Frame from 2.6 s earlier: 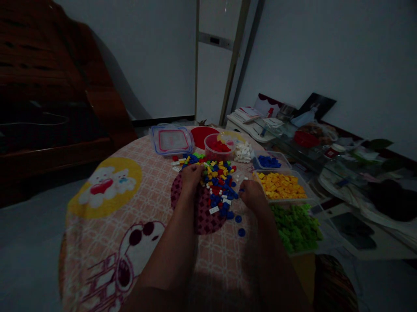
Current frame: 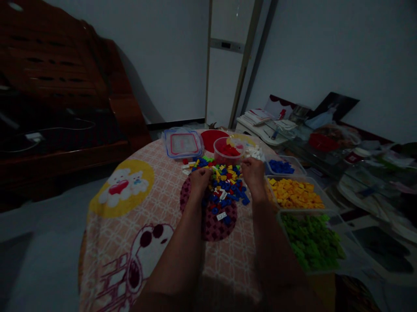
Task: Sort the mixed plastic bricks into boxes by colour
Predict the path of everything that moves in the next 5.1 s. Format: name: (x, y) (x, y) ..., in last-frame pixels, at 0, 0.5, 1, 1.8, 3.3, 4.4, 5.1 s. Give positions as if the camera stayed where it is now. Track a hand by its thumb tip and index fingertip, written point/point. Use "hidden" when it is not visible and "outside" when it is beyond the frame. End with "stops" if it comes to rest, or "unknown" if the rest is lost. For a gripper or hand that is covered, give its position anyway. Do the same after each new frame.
right hand: (243, 163)/(239, 161) (257, 167)/(252, 164) (255, 162)/(252, 154) (260, 180)/(257, 181) (250, 181)/(247, 184) (261, 167)/(260, 162) (250, 183)/(247, 185)

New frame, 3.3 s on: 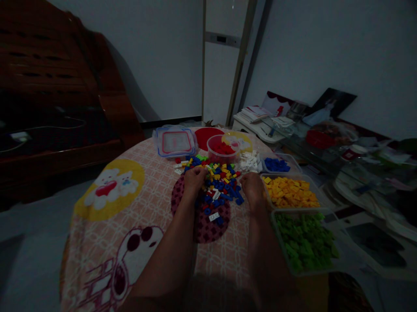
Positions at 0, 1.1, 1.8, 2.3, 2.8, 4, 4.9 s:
right hand: (244, 180)/(242, 183) (256, 165)/(255, 160) (245, 182)/(242, 184) (252, 167)/(252, 162) (246, 173)/(242, 172) (254, 165)/(256, 160) (246, 188)/(244, 186)

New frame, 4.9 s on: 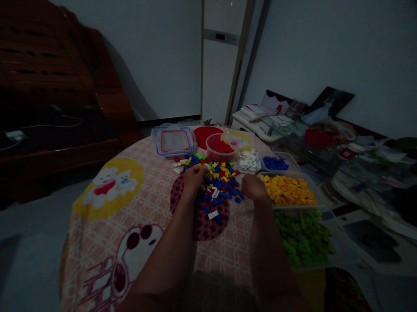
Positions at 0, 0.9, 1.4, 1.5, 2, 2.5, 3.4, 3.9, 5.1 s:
right hand: (245, 186)/(243, 184) (244, 167)/(241, 164) (224, 185)/(222, 183) (229, 186)/(227, 185) (230, 181)/(227, 181) (235, 183)/(232, 185) (237, 170)/(233, 169) (234, 184)/(228, 186) (249, 165)/(250, 160)

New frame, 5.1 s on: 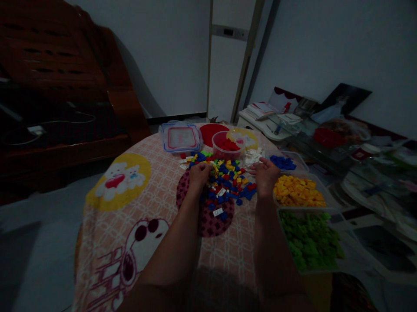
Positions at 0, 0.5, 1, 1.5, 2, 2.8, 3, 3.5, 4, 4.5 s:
right hand: (256, 164)/(256, 158) (233, 171)/(229, 171) (231, 176)/(227, 174) (232, 175)/(227, 173) (232, 175)/(229, 175) (245, 166)/(243, 162) (257, 161)/(256, 156) (234, 172)/(230, 173) (235, 178)/(231, 178) (228, 189)/(229, 186)

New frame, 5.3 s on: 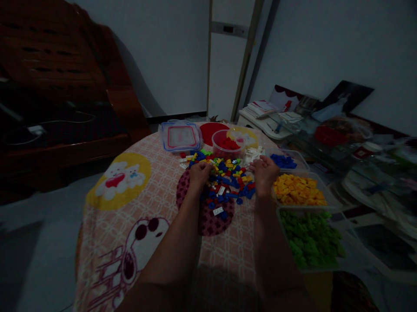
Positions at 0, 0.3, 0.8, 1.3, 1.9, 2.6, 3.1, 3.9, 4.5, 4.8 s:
right hand: (255, 160)/(256, 156) (238, 175)/(236, 177) (228, 190)/(228, 189) (239, 171)/(236, 174) (240, 167)/(238, 166) (231, 189)/(228, 183) (229, 186)/(232, 188) (237, 183)/(236, 187) (249, 161)/(248, 161) (247, 164)/(244, 162)

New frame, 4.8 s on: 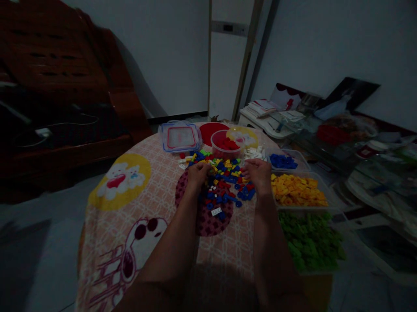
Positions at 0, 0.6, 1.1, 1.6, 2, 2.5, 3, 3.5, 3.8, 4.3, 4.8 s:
wide white flat brick: (216, 211) (216, 211) (216, 211) (216, 211) (216, 211) (216, 211) (221, 201) (226, 191) hidden hidden hidden
right hand: (245, 165)/(243, 162) (226, 190)/(220, 187) (226, 191)/(223, 191) (227, 180)/(225, 181) (253, 159)/(255, 154) (219, 193)/(223, 194) (213, 207)/(209, 200) (232, 188)/(227, 191) (249, 163)/(248, 161) (255, 161)/(254, 160) (240, 176)/(242, 178)

